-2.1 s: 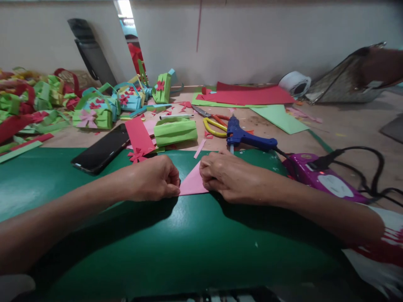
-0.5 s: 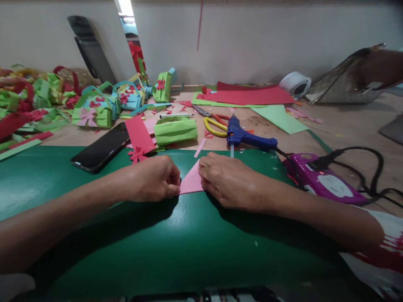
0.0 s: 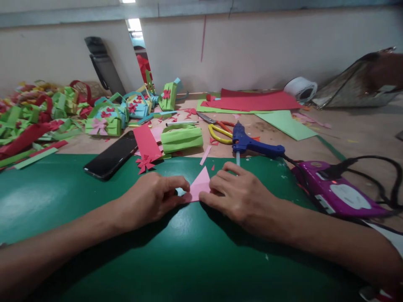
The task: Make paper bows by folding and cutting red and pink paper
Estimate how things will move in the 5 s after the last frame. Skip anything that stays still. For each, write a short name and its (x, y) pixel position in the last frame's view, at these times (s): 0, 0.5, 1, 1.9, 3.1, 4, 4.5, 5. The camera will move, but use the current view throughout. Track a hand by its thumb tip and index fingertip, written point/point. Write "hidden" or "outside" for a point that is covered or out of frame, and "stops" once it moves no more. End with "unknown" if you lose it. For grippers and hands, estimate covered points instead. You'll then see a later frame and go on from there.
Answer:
left hand: (186, 198)/(186, 197) (176, 203)/(195, 204) (159, 205)/(181, 206) (198, 217)/(201, 204) (198, 233)/(209, 198) (196, 230)/(205, 197) (192, 229)/(205, 200) (191, 201)/(205, 195)
right hand: (211, 195)/(206, 199) (211, 205)/(200, 201) (226, 205)/(214, 201) (233, 202)/(222, 196) (225, 199)/(215, 193) (217, 202)/(214, 198) (217, 205)/(210, 194) (234, 189)/(227, 181)

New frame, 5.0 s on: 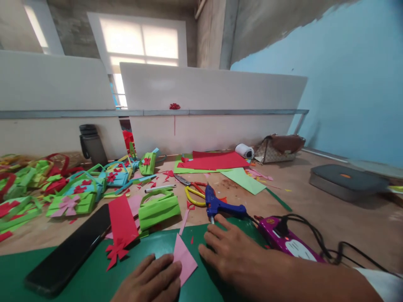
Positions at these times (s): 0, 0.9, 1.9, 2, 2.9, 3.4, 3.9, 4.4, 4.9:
folded pink paper triangle: (184, 260) (188, 250) (187, 249) (187, 249) (177, 258) (181, 258) (183, 256) (188, 256) (188, 256)
yellow utility knife: hidden hidden (144, 211) (145, 211) (209, 255) (217, 253) (225, 265) (225, 267) (225, 269)
plain green paper basket: (159, 211) (156, 209) (168, 183) stops
left hand: (168, 297)/(184, 282) (177, 286)/(186, 270) (175, 285)/(187, 266) (174, 287)/(187, 267) outside/(172, 291) (163, 284)/(175, 285) (172, 270)/(182, 277) (189, 267)/(185, 267) (185, 266)/(185, 267)
right hand: (211, 264)/(204, 254) (168, 213)/(162, 196) (158, 212)/(157, 210) (155, 213)/(158, 210) (229, 255)/(228, 266) (235, 251)/(231, 258) (243, 261)/(239, 271) stops

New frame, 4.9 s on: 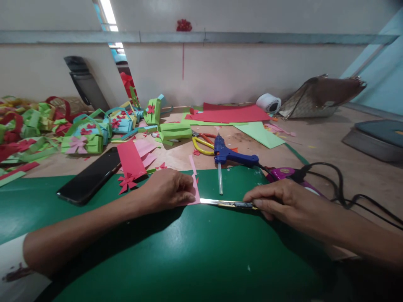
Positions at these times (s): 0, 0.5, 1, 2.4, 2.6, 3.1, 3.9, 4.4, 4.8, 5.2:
folded pink paper triangle: (195, 192) (195, 193) (195, 193) (182, 202) stops
yellow utility knife: (229, 204) (230, 206) (228, 205) (223, 201) (223, 203) (222, 201) (222, 203) (220, 204) (218, 204) (216, 204)
right hand: (251, 201)/(243, 209) (250, 202)/(253, 217) (249, 204)/(253, 220) (242, 198)/(235, 206) (243, 198)/(234, 205) (241, 197)/(234, 205) (242, 198)/(234, 205) (240, 199)/(233, 208) (236, 198)/(232, 208) (235, 199)/(232, 208)

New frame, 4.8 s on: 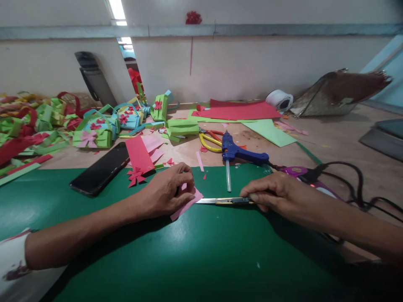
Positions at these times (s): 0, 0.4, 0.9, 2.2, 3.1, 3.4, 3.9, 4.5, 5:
yellow utility knife: (227, 201) (225, 201) (224, 202) (235, 198) (222, 202) (222, 201) (217, 202) stops
left hand: (193, 194)/(192, 195) (192, 192)/(192, 195) (185, 202)/(190, 197) (183, 200)/(189, 199) (185, 200)/(189, 197) (179, 201)/(190, 198) stops
right hand: (246, 196)/(240, 206) (244, 197)/(241, 207) (244, 197)/(241, 208) (253, 193)/(246, 201) (242, 198)/(237, 208) (241, 196)/(235, 206) (235, 197)/(231, 209) stops

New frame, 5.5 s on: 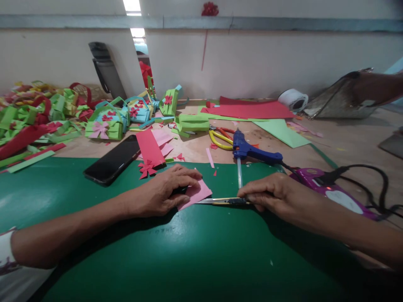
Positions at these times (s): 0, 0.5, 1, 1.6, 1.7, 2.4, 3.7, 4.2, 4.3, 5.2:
yellow utility knife: (224, 201) (221, 203) (217, 203) (215, 202) (216, 201) (215, 201) (217, 203) (213, 205) (213, 205) (221, 149)
left hand: (189, 196)/(201, 194) (189, 198)/(202, 194) (189, 197)/(201, 194) (190, 191)/(199, 194) (190, 193)/(194, 198) (183, 198)/(189, 202) (181, 202)/(194, 203) (181, 202)/(194, 203) (182, 201)/(194, 202) (199, 207)/(193, 200)
right hand: (243, 197)/(238, 208) (241, 198)/(239, 213) (237, 197)/(233, 210) (234, 196)/(231, 208) (235, 195)/(232, 207) (235, 195)/(233, 209) (235, 198)/(234, 211) (235, 199)/(236, 216) (234, 200)/(236, 217) (234, 167)/(222, 151)

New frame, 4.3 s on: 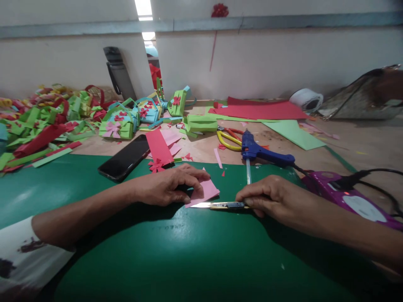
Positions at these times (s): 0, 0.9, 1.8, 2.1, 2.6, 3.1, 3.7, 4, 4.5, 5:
yellow utility knife: (222, 206) (231, 149) (197, 150) stops
thin pink paper offcut: hidden hidden hidden hidden (206, 192) (204, 175) (206, 173) (204, 170) hidden hidden
left hand: (190, 199)/(203, 201) (207, 206)/(201, 199) (202, 197)/(199, 199) (207, 204)/(203, 197) (207, 202)/(199, 196) (201, 197)/(198, 199) (203, 201)/(199, 205) (202, 203)/(197, 208) (205, 207)/(202, 212) (207, 208)/(199, 206)
right hand: (243, 201)/(246, 218) (244, 168)/(231, 151) (220, 182)/(214, 187) (219, 188)/(215, 190) (225, 188)/(222, 189) (223, 185)/(218, 183) (228, 175)/(218, 176) (227, 183)/(226, 190) (224, 174)/(208, 170) (219, 184)/(217, 194)

